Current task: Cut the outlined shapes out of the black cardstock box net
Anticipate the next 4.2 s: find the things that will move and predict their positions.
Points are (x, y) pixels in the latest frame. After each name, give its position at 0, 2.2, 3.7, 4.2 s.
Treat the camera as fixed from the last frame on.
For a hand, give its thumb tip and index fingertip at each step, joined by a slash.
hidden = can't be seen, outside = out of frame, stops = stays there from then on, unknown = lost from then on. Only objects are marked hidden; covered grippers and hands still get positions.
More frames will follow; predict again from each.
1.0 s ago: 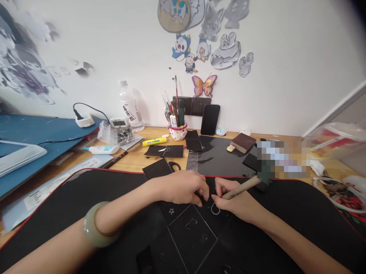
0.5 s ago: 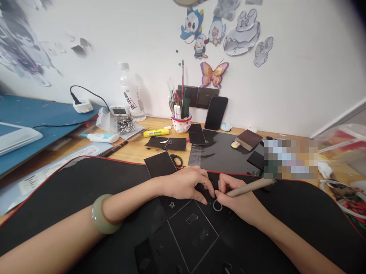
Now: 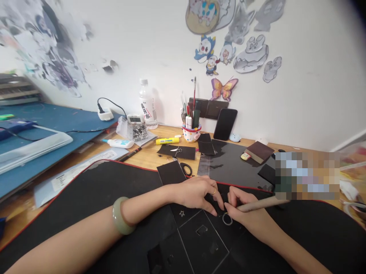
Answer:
black cardstock box net: (201, 237) (200, 236) (211, 197) (202, 197)
left hand: (218, 217)/(224, 209) (166, 168)/(169, 165) unknown
right hand: (227, 205)/(239, 209) outside (236, 201)/(258, 184) (203, 205)/(219, 180)

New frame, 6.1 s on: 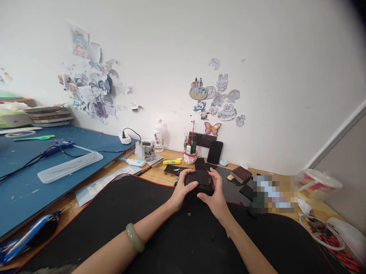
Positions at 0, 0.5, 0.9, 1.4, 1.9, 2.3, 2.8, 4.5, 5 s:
black cardstock box net: (198, 183) (195, 178) (196, 179) (194, 177) (204, 179) (203, 179) (201, 183) (204, 179) (204, 167)
left hand: (196, 181)/(194, 171) (197, 181)/(190, 169) (200, 186)/(191, 170) (200, 187)/(189, 167) (188, 169)/(190, 162) (189, 167)/(189, 164) (193, 167)/(192, 162) (179, 155)/(182, 158) (190, 163)/(189, 156)
right hand: (199, 192)/(209, 174) (202, 185)/(202, 184) (205, 185)/(202, 186) (203, 186)/(202, 184) (214, 178)/(214, 177) (217, 180)/(218, 179) (220, 183)/(222, 187) (223, 166)/(223, 162) (219, 170)/(217, 169)

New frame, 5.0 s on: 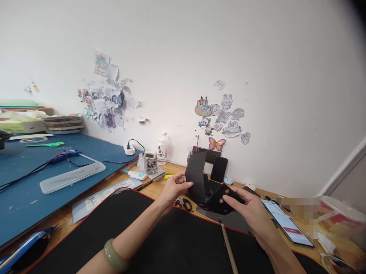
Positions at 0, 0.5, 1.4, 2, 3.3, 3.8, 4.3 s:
black cardstock box net: (208, 189) (210, 192) (217, 199) (218, 198) (225, 222) (187, 217) (185, 217)
left hand: (194, 183)/(192, 174) (202, 194)/(196, 169) (218, 224)/(207, 174) (217, 209)/(208, 174) (214, 201)/(213, 180) (174, 171)/(199, 176) (176, 173)/(198, 174)
right hand: (224, 194)/(222, 192) (221, 197)/(220, 195) (224, 197)/(226, 208) (223, 194)/(222, 201) (246, 191)/(242, 171) (233, 193)/(227, 181) (214, 209)/(209, 198)

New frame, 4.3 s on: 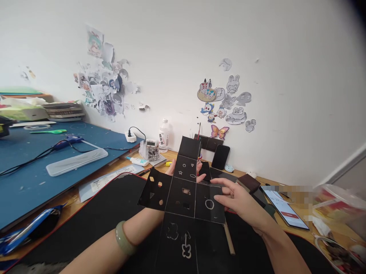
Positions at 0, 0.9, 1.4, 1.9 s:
black cardstock box net: (185, 199) (202, 202) (199, 206) (200, 206)
beige pen-style craft knife: (229, 238) (229, 238) (229, 238) (234, 224)
left hand: (176, 158)/(199, 159) (172, 152)/(174, 149) unknown
right hand: (214, 193)/(210, 183) (221, 201)/(218, 206) (230, 208)/(230, 213) (228, 221)/(225, 212)

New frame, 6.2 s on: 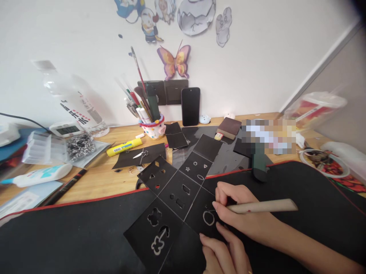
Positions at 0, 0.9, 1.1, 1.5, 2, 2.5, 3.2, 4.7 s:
black cardstock box net: hidden (181, 196) (180, 196) (180, 196) (181, 196) (181, 195) (180, 203) (187, 260)
beige pen-style craft knife: (260, 207) (263, 209) (265, 214) (265, 212) (269, 217) (269, 198) (265, 213) (258, 200)
right hand: (216, 203)/(229, 209) (218, 203)/(231, 209) (218, 204)/(231, 212) (219, 203)/(231, 210) (220, 204)/(234, 212) (220, 198)/(237, 207) (217, 205)/(229, 204) (221, 212)/(230, 211)

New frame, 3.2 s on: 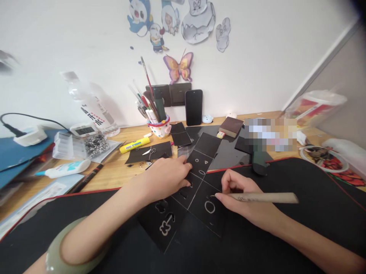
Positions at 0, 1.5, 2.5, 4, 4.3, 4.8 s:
black cardstock box net: (186, 192) (193, 236) (201, 234) (202, 235) stops
beige pen-style craft knife: (260, 198) (254, 187) (267, 188) (244, 174) (250, 179) (243, 174)
left hand: (190, 182)/(192, 171) (203, 208)/(195, 202) (208, 190)/(207, 182) (210, 191)/(215, 180) stops
right hand: (218, 193)/(228, 192) (222, 199)/(230, 198) (225, 191)/(232, 190) (219, 191)/(225, 188) (219, 189)/(229, 189) (216, 186)/(227, 187)

